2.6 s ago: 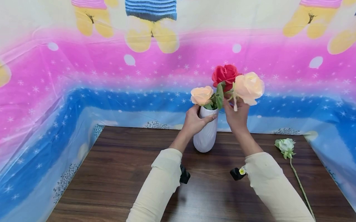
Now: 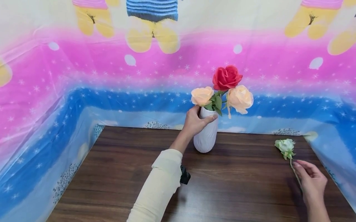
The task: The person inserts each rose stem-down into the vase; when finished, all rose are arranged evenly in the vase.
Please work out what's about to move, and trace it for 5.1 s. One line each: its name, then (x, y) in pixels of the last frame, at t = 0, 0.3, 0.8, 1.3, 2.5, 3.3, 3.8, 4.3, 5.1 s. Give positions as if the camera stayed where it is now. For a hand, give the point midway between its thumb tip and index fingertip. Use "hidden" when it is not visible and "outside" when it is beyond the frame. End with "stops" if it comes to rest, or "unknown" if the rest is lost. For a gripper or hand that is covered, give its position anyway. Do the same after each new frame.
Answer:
light green rose: (286, 149) (286, 149) (287, 149) (285, 149) (280, 152) (264, 135) (277, 140) (318, 143) (324, 90)
right hand: (286, 158) (293, 167) (289, 168) (286, 169) (284, 172) (264, 154) (262, 144) (254, 128) (244, 99)

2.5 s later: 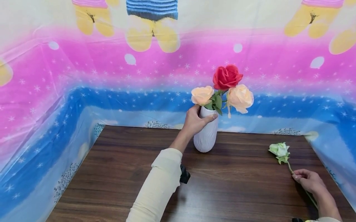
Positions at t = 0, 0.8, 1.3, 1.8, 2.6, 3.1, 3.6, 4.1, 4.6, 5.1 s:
light green rose: (280, 152) (264, 136) (276, 143) (312, 149) (321, 96) (307, 85) (271, 73) (237, 80) (232, 91) (230, 91)
right hand: (284, 172) (264, 154) (262, 144) (255, 129) (244, 100) (240, 88) (225, 92) (213, 99) (211, 104) (209, 108)

